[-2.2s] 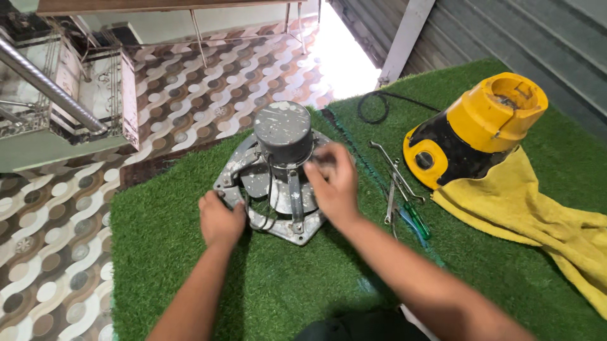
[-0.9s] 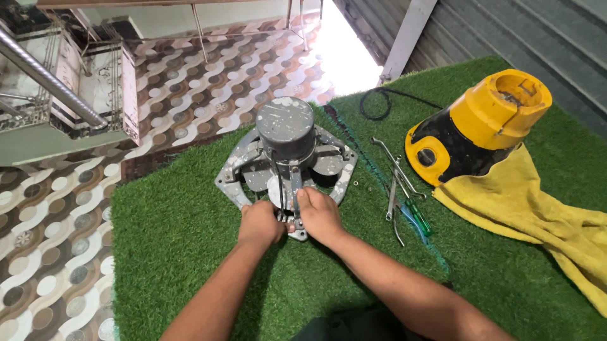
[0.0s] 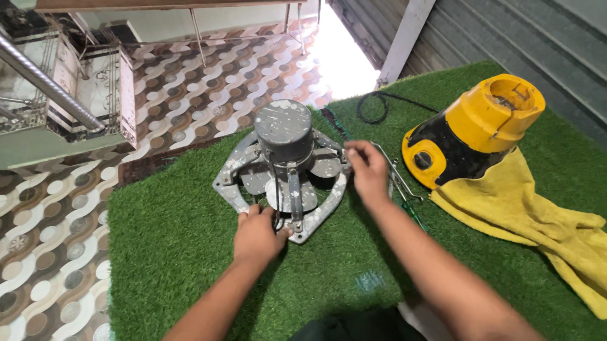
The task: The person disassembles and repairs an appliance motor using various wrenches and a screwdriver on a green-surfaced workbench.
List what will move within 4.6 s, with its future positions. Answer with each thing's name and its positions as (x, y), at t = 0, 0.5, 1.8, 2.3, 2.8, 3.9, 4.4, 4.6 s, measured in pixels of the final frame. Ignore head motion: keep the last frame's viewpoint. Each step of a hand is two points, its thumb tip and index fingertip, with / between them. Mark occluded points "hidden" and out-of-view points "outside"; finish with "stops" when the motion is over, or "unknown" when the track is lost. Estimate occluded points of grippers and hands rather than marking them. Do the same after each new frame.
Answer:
grey metal fan motor assembly: (284, 170) (285, 169) (284, 170) (283, 171) (287, 190) (293, 177) stops
long silver offset ring wrench: (397, 173) hidden hidden hidden (385, 167) (364, 167) (360, 174) (352, 181)
left hand: (289, 235)/(273, 218) (342, 219)/(348, 195) (342, 224)/(339, 187) (342, 225)/(339, 185) (329, 147)/(327, 120) (318, 117)/(275, 105) stops
right hand: (350, 152)/(345, 149) (333, 143)/(329, 143) (336, 159)/(352, 159) (335, 160)/(347, 158) (387, 184)/(391, 175) (362, 176)/(360, 166) (362, 196)/(347, 162) (357, 210)/(347, 166)

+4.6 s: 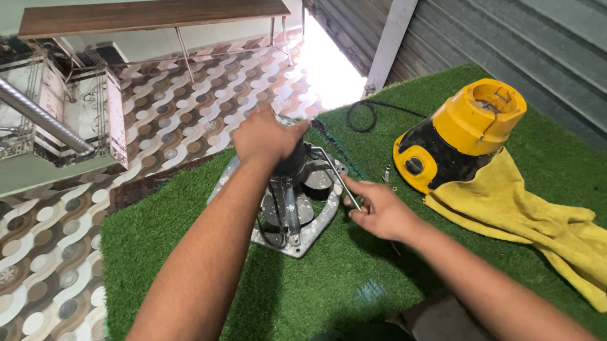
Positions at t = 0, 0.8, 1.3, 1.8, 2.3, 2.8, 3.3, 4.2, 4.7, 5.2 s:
long silver offset ring wrench: (346, 189) (348, 175) (346, 156) (334, 180) (354, 163) (345, 170) (348, 173) (349, 170) (350, 174) (346, 174)
right hand: (353, 216)/(340, 174) (351, 209)/(343, 165) (352, 123)/(343, 134) (328, 185)/(323, 188) (356, 172)/(348, 164) (343, 176)/(333, 167) (340, 173)/(334, 178) (345, 175)/(332, 172) (345, 177)/(339, 180) (343, 177)/(339, 182)

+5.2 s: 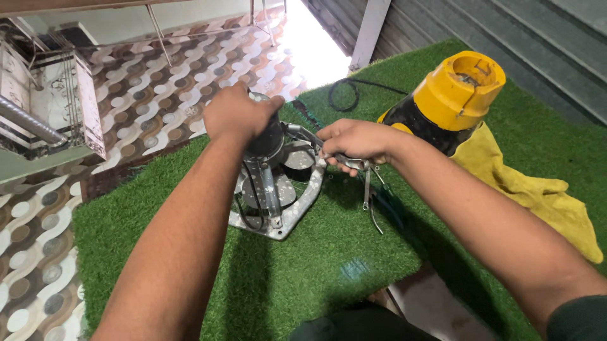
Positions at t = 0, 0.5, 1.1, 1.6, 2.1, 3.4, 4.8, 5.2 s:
long silver offset ring wrench: (327, 150) (324, 149) (324, 158) (323, 165) (314, 160) (318, 158) (324, 155) (320, 146)
left hand: (281, 103)/(246, 98) (278, 115)/(267, 96) (284, 126)/(261, 91) (286, 126)/(264, 91) (283, 127)/(261, 91) (283, 126)/(260, 94) (280, 124)/(259, 93) (280, 124)/(258, 89)
right hand: (324, 153)/(321, 158) (329, 175)/(304, 138) (327, 181)/(311, 133) (322, 186)/(314, 139) (313, 175)/(314, 146) (314, 169)/(312, 140) (327, 182)/(325, 145) (321, 155)/(319, 131)

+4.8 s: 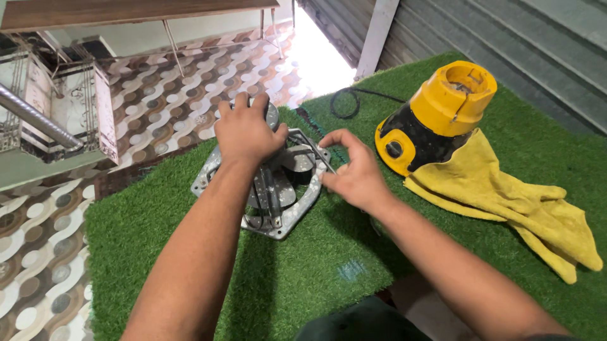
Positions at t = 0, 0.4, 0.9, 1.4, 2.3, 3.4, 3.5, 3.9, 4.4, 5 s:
long silver offset ring wrench: (322, 159) (318, 150) (319, 151) (316, 146) (304, 115) (302, 83) (301, 84) (300, 79) (305, 87) (304, 111)
right hand: (325, 185)/(324, 150) (319, 159)/(318, 136) (319, 167)/(316, 146) (320, 157)/(312, 149) (286, 96)/(301, 98) outside/(280, 14) outside/(277, 11) outside/(275, 4) (273, 23)/(285, 27) (303, 108)/(310, 97)

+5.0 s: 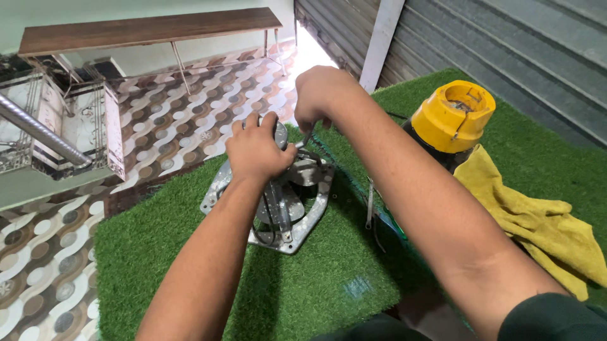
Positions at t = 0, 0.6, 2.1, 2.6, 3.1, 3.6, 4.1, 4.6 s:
long silver offset ring wrench: (310, 130) (311, 134) (308, 145) (304, 151) (313, 156) (321, 166) (324, 177) (316, 178)
right hand: (309, 127)/(316, 116) (321, 129)/(314, 119) (321, 137)/(316, 131) (305, 154)/(311, 137) (310, 174)/(327, 156) (323, 188)/(332, 177) (328, 195)/(325, 172) (311, 186)/(316, 175)

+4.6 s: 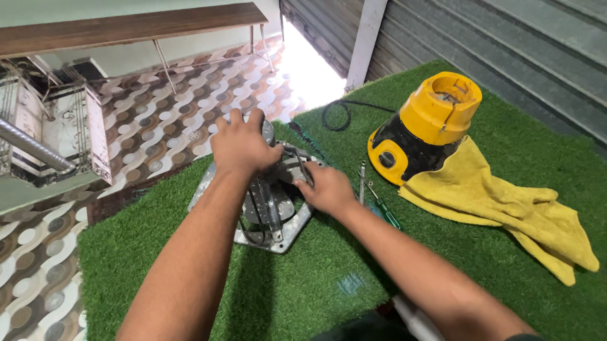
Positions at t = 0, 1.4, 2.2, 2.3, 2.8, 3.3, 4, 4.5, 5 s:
long silver offset ring wrench: (306, 173) (319, 148) (317, 141) (317, 141) (321, 158) (324, 169) (313, 175) (305, 171) (305, 165)
right hand: (301, 182)/(306, 171) (315, 146)/(318, 154) (303, 150)/(309, 151) (302, 150)/(308, 152) (305, 155)/(310, 160) (309, 161)/(311, 166) (305, 173)/(308, 168) (300, 173)/(301, 164) (303, 170)/(304, 155)

